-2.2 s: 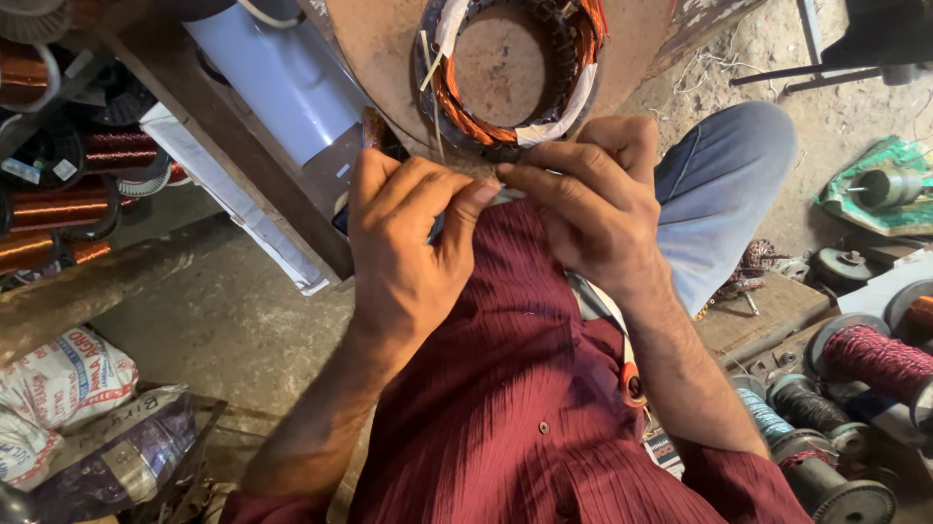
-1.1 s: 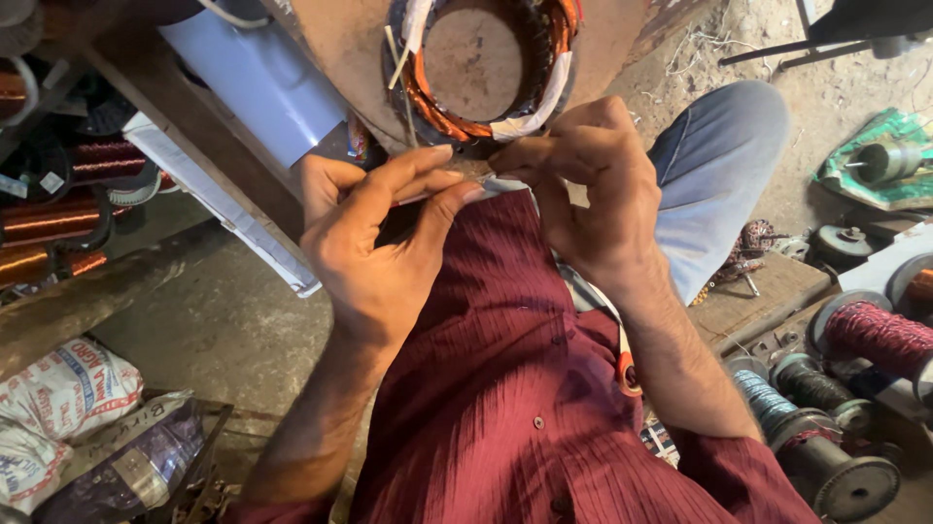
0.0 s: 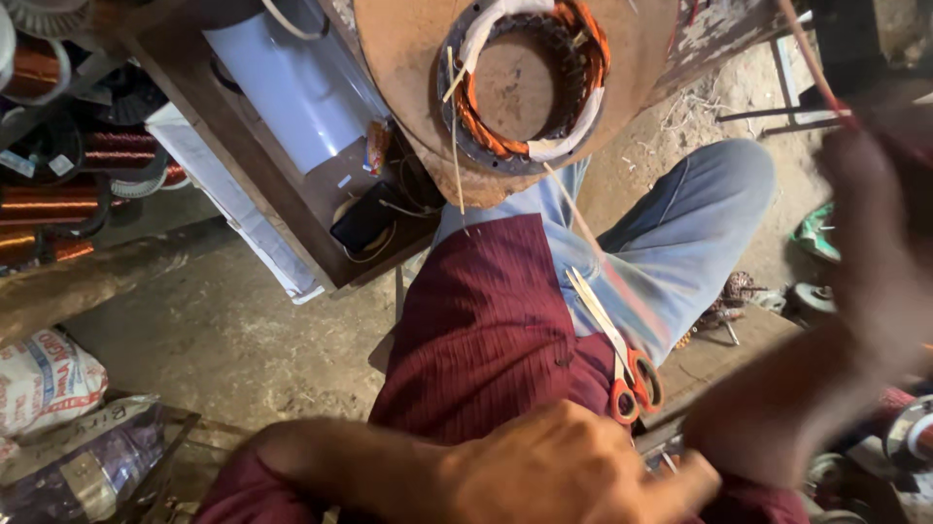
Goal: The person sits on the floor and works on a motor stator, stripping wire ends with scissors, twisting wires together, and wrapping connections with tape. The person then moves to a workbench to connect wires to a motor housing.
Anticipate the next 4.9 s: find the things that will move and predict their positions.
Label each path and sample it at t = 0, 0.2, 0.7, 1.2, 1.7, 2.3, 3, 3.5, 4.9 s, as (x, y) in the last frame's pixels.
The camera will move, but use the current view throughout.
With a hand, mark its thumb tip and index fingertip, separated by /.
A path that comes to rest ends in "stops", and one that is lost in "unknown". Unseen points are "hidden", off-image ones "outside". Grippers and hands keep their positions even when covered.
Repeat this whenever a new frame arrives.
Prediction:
red lead wire with sleeve: (627, 295) (570, 244) (570, 244) (570, 244) (570, 244) (551, 242) (576, 238) (589, 228) (620, 185)
red lead wire with sleeve: (819, 76) (631, 244) (553, 284) (499, 296) (463, 152) (496, 129) (561, 174) (571, 172) (589, 180)
left hand: (651, 516)/(679, 464) (766, 516)/(823, 457) (531, 316)/(538, 283) (505, 302)/(485, 283) (447, 164)/(459, 150) (486, 139)/(489, 124) (543, 181)/(555, 158) (555, 183)/(568, 156) (582, 188)/(600, 160)
right hand: (800, 170)/(820, 145) (778, 424)/(773, 391) (596, 319)/(579, 275) (534, 300)/(541, 290) (452, 232)/(448, 216) (580, 179)/(591, 171) (607, 207)/(615, 196) (642, 199)/(656, 192) (591, 218)/(591, 194)

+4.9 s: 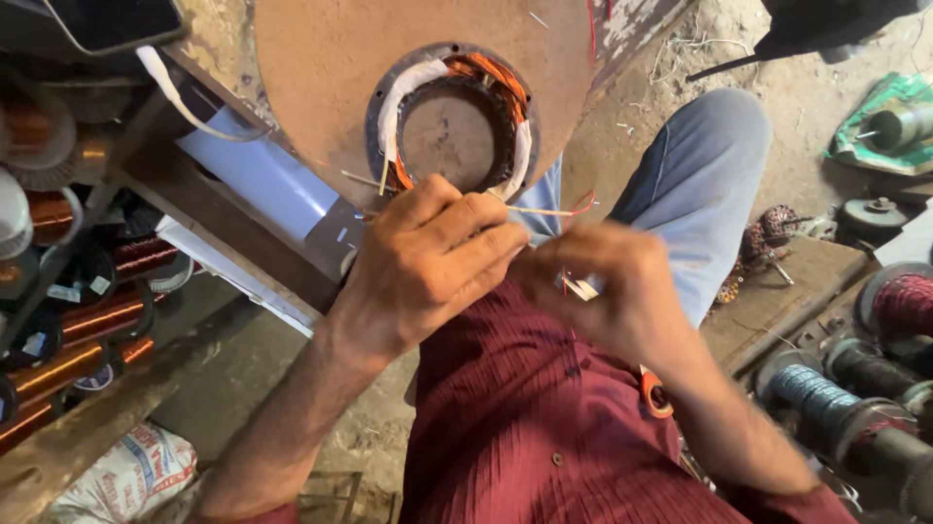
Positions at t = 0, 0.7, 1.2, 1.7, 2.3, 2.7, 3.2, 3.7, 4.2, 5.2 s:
motor stator with copper windings: (452, 128) (457, 129) (448, 142) (449, 159) (468, 157) (473, 156) (482, 135) stops
red lead wire with sleeve: (580, 208) (572, 290) (584, 305) (602, 336) (612, 219) (598, 324) (593, 201) (593, 201) (593, 201) hidden
red lead wire with sleeve: (518, 245) hidden hidden hidden hidden (588, 273) (490, 321) (433, 348) (385, 360) (356, 325)
left hand: (515, 252)/(521, 222) (524, 266)/(534, 236) (529, 271)/(540, 246) (548, 283)/(566, 259) (572, 287)/(591, 268) (572, 289)/(590, 269) (511, 315)/(505, 279) (468, 338)/(435, 318) (428, 347)/(391, 338) (320, 329)/(305, 311)
right hand: (540, 272)/(531, 250) (555, 268)/(549, 247) (570, 278)/(565, 251) (597, 292)/(591, 260) (606, 313)/(606, 280) (611, 291)/(610, 270) (541, 303)/(562, 270) (503, 312)/(551, 302) (453, 287)/(425, 279) (432, 311)/(421, 304)

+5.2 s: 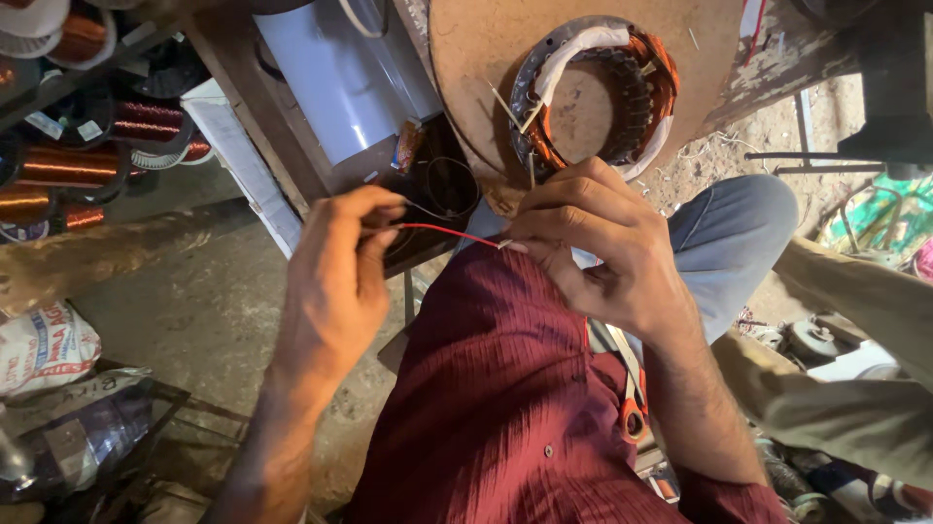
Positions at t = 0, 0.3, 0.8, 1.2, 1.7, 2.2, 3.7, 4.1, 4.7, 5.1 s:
red lead wire with sleeve: (437, 229) (427, 222) (475, 245) (477, 247) (474, 245) (478, 243) (493, 240) (494, 241) (516, 244) (617, 232)
left hand: (389, 224)/(391, 196) (368, 225)/(353, 215) (471, 246)/(465, 236) (470, 243)/(458, 245) (475, 251)/(463, 229) (467, 251)/(460, 235) (491, 248)/(480, 234) (498, 249)/(485, 232) (527, 258)/(523, 237) (610, 240)/(622, 206)
right hand: (520, 242)/(520, 228) (519, 241)/(522, 228) (528, 245)/(518, 232) (515, 242)/(510, 227) (522, 233)/(517, 210) (522, 231)/(508, 211) (564, 226)/(605, 212) (554, 221)/(582, 225) (564, 241)/(624, 209) (644, 246)/(663, 226)

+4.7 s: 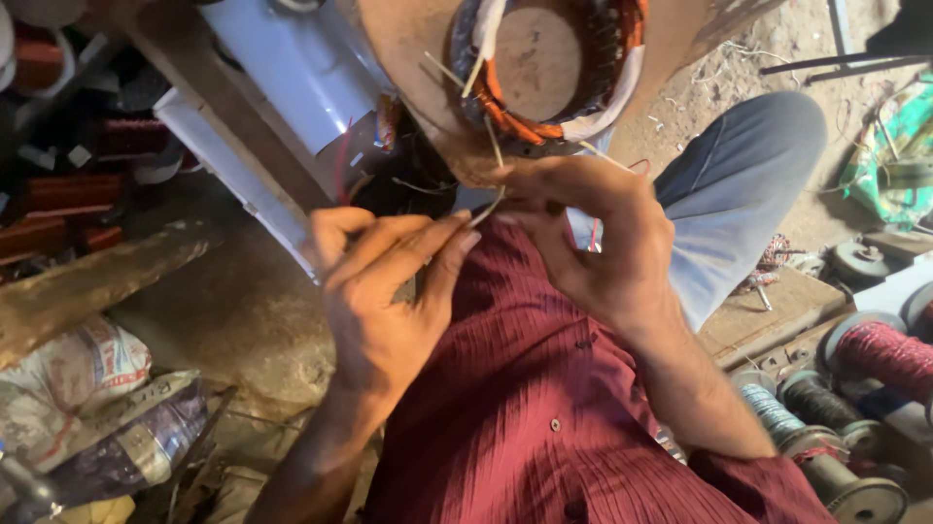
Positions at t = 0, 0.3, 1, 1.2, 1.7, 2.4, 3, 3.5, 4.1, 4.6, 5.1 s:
motor stator with copper windings: (547, 61) (547, 61) (571, 38) (572, 35) (567, 35) (599, 15) outside (595, 60) (585, 101) (564, 106) (535, 96)
red lead wire with sleeve: (595, 233) (595, 233) (659, 176) (666, 168) (661, 148) hidden hidden (642, 223) (531, 199) (388, 26) (388, 26)
red lead wire with sleeve: (478, 218) (605, 185) (641, 127) (664, 122) (622, 160) hidden hidden (389, 37) stops
left hand: (476, 237)/(468, 215) (570, 203)/(573, 163) (582, 119)/(613, 105) (596, 111)/(619, 84) (595, 126)/(607, 93) (592, 133)/(607, 83) outside/(515, 1) (552, 187)/(567, 140) (644, 87)/(633, 59) (621, 81)/(627, 57) (616, 24)/(655, 9)
right hand: (517, 212)/(571, 167) (617, 203)/(634, 176) (635, 155)/(706, 79) (673, 135)/(741, 80) (671, 111)/(652, 83) (705, 53)/(674, 32) (608, 2)/outside (654, 144)/(644, 133) (587, 265)/(634, 190) (620, 246)/(640, 179) (695, 133)/(697, 99)

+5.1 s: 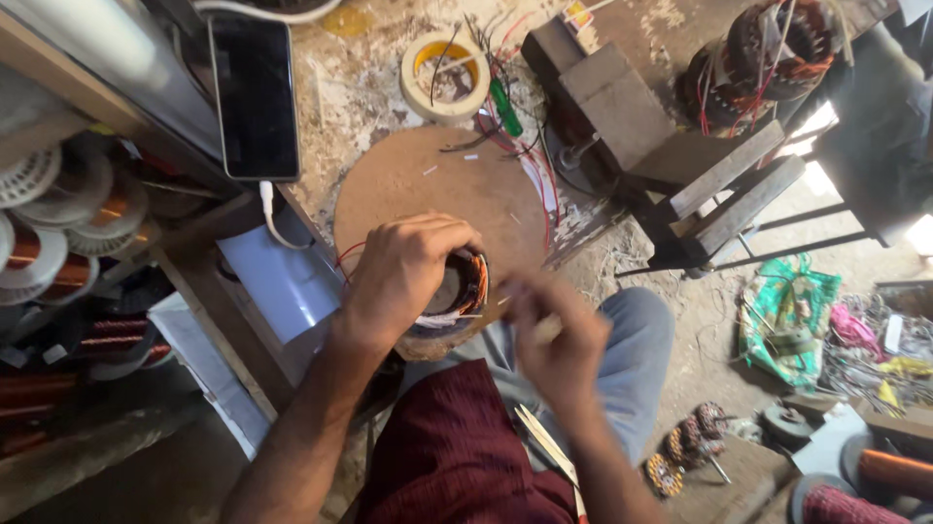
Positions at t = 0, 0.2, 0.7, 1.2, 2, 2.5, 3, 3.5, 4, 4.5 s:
motor stator with copper windings: (442, 285) (435, 282) (430, 285) (427, 294) (420, 280) stops
short black wire: (466, 143) (466, 143) hidden hidden (557, 363) (522, 368) (494, 347) (491, 338) (495, 347) (489, 356)
left hand: (454, 247)/(471, 241) (430, 246)/(446, 240) (414, 247)/(432, 243) (421, 267)/(439, 262) (528, 402)/(526, 387) (449, 390)/(455, 378) (407, 358)/(408, 344) (407, 343)/(407, 329) (408, 349)/(407, 347) (423, 372)/(426, 361)
right hand: (508, 296)/(500, 279) (490, 183)/(480, 159) (486, 83)/(485, 77) (763, 105)/(759, 107) (549, 393)/(553, 365) (465, 322)/(456, 305) unknown

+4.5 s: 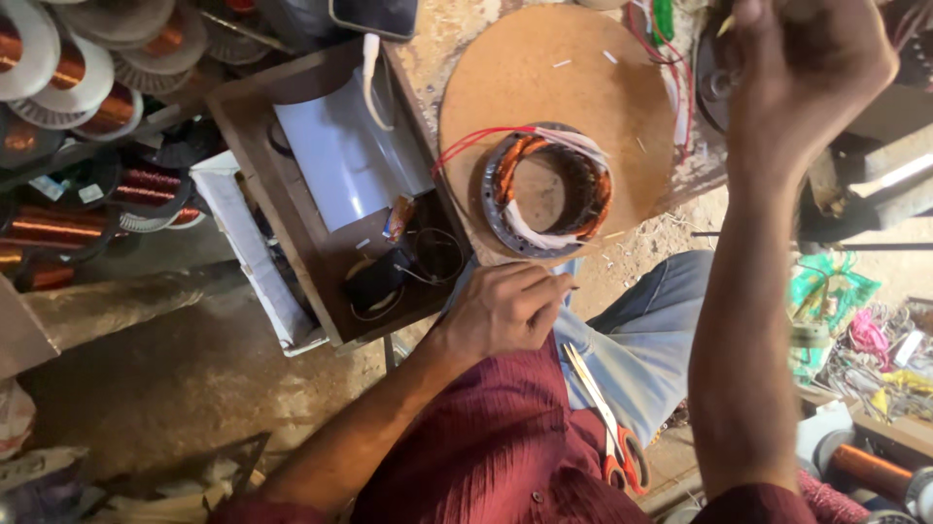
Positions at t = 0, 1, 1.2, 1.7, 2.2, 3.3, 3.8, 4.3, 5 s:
short black wire: (571, 288) (738, 410) (731, 412) (724, 408) (733, 412) hidden hidden hidden hidden
white insulating sleeve: (727, 25) (772, 379) (766, 381) (752, 376) (749, 376) (758, 373) (676, 333) (701, 347) (739, 368)
left hand: (562, 293)/(568, 282) (744, 416)/(747, 401) (732, 418)/(733, 400) (725, 414)/(725, 399) (734, 416)/(733, 402) unknown
right hand: (751, 24)/(788, 7) (766, 389)/(815, 345) (758, 393)/(808, 348) (747, 390)/(787, 346) (741, 388)/(779, 343) (731, 403)/(770, 354) (660, 364)/(665, 346) (643, 361)/(660, 345) (720, 385)/(741, 360)

